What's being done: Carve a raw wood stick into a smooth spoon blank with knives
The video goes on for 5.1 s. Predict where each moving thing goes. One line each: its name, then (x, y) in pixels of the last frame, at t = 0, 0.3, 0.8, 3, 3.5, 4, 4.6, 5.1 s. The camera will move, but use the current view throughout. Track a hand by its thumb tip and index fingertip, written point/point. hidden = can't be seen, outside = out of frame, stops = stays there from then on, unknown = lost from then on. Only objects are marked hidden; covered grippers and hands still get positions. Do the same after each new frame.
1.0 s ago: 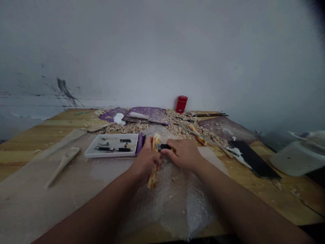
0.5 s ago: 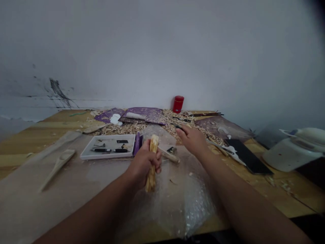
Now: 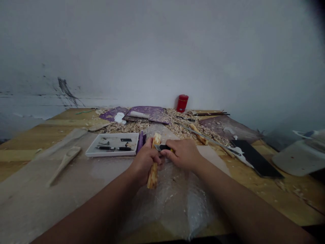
raw wood stick: (154, 161) (154, 161) (155, 165) (152, 163) hidden hidden (151, 163) (155, 169)
black and yellow utility knife: (166, 148) (167, 144) (186, 127) (164, 149) (164, 149) (186, 128) (163, 153) (176, 135)
left hand: (160, 162)/(160, 144) (161, 162)/(159, 146) (164, 168)/(164, 152) (151, 134)/(157, 148) unknown
right hand: (161, 152)/(168, 150) (164, 148)/(170, 146) (183, 127)/(185, 132) (161, 154)/(167, 153) (161, 153)/(168, 151) (180, 130)/(183, 135) (158, 159)/(164, 156) (174, 136)/(177, 141)

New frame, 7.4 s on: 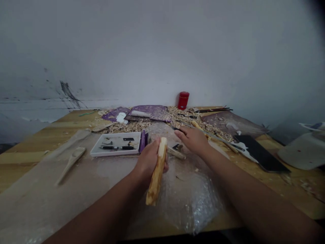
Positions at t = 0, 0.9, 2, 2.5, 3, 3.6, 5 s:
raw wood stick: (158, 169) (156, 165) (154, 163) (153, 165) (151, 159) (158, 171) (152, 163)
black and yellow utility knife: (179, 130) (172, 139) (170, 141) (173, 133) (168, 146) (176, 133) (168, 147)
left hand: (157, 135)/(166, 148) (158, 135)/(163, 149) (157, 134)/(162, 148) (161, 135)/(166, 149) (153, 132)/(161, 141) (159, 136)/(164, 150) (153, 132)/(158, 147)
right hand: (174, 133)/(178, 137) (169, 140)/(174, 142) (167, 144)/(173, 144) (173, 135)/(178, 136) (163, 150)/(168, 148) (171, 137)/(177, 139) (165, 151)/(171, 150)

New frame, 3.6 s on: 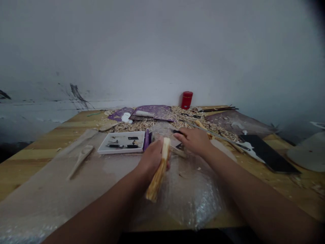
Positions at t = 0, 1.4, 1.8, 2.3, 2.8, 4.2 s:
raw wood stick: (161, 168) (156, 161) stops
black and yellow utility knife: (179, 132) (171, 145) (170, 145) (169, 146) (166, 151) (167, 150)
left hand: (162, 135)/(167, 148) (156, 131)/(162, 146) (157, 132)/(162, 145) (154, 132)/(163, 142) (154, 132)/(161, 144) (154, 131)/(160, 145)
right hand: (174, 136)/(180, 138) (168, 150)/(174, 149) (168, 147)/(174, 146) (166, 150)/(173, 148) (163, 154)/(169, 151) (164, 152)/(169, 149)

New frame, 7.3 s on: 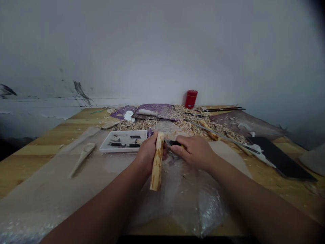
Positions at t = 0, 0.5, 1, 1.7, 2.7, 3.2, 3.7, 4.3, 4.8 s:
raw wood stick: (158, 161) (157, 162) (157, 162) (163, 164) (167, 146) (169, 145) (170, 144) (172, 149) (167, 146)
black and yellow utility knife: (175, 143) (169, 153) (169, 151) (173, 143) (179, 138) (177, 142) (180, 136) (188, 126) (174, 145)
left hand: (158, 130)/(166, 140) (158, 130)/(163, 142) (158, 130)/(163, 142) (155, 130)/(167, 139) (177, 151)/(174, 145) (178, 154)/(177, 146) (180, 155)/(177, 148) (181, 155)/(178, 150) (176, 155)/(173, 148)
right hand: (172, 147)/(178, 149) (165, 158)/(168, 154) (165, 156)/(171, 153) (171, 145)/(176, 144) (176, 143)/(180, 138) (181, 141)/(180, 140) (187, 134)/(185, 133) (189, 127)/(191, 126) (176, 145)/(176, 144)

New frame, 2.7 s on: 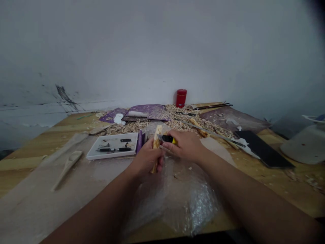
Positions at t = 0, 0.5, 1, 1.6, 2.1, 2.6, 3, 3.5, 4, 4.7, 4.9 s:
raw wood stick: (156, 148) (158, 147) (159, 146) (160, 151) (156, 147) (163, 154) (155, 150) (155, 150) (156, 149) (154, 145) (156, 148)
black and yellow utility knife: (169, 139) (167, 143) (170, 136) (177, 126) (165, 146) (178, 127) (168, 141) (167, 140) (170, 139) (163, 148) (166, 143)
left hand: (166, 153)/(163, 146) (167, 155)/(166, 147) (168, 156)/(165, 149) (169, 156)/(167, 151) (164, 156)/(162, 149) (170, 164)/(169, 155) (163, 157)/(161, 152) (168, 165)/(165, 158) (163, 154)/(165, 142) (160, 154)/(161, 136) (162, 157)/(163, 136)
right hand: (165, 144)/(169, 139) (171, 141)/(170, 140) (176, 133)/(175, 133) (178, 127)/(180, 126) (166, 146)/(167, 145) (181, 129)/(181, 130) (167, 142)/(170, 142) (172, 137)/(173, 137) (169, 139)/(172, 138) (165, 149)/(166, 147) (168, 144)/(168, 143)

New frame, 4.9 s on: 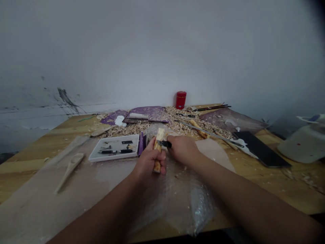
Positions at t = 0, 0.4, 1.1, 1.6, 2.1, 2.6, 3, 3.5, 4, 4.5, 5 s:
raw wood stick: (158, 149) (158, 148) (160, 150) (163, 146) (162, 145) (161, 145) (161, 145) (160, 144) (159, 142) (165, 149) (164, 147)
black and yellow utility knife: (167, 144) (174, 134) (173, 136) (171, 137) (172, 136) (169, 142) (171, 137) (169, 137) (176, 135) (176, 129) (176, 134)
left hand: (165, 157)/(165, 138) (163, 158)/(165, 137) (164, 159)/(168, 143) (171, 157)/(172, 145) (167, 158)/(172, 146) (166, 158)/(167, 151) (165, 157)/(168, 152) (168, 162)/(169, 154) (167, 155)/(166, 147) (174, 171)/(174, 161) (170, 163)/(170, 154)
right hand: (169, 145)/(170, 144) (174, 136)/(176, 137) (174, 136)/(175, 136) (174, 139)/(174, 139) (173, 137)/(175, 138) (172, 141)/(172, 141) (173, 139)/(173, 139) (175, 135)/(175, 134) (173, 136)/(177, 135) (183, 129)/(183, 129) (177, 134)/(179, 134)

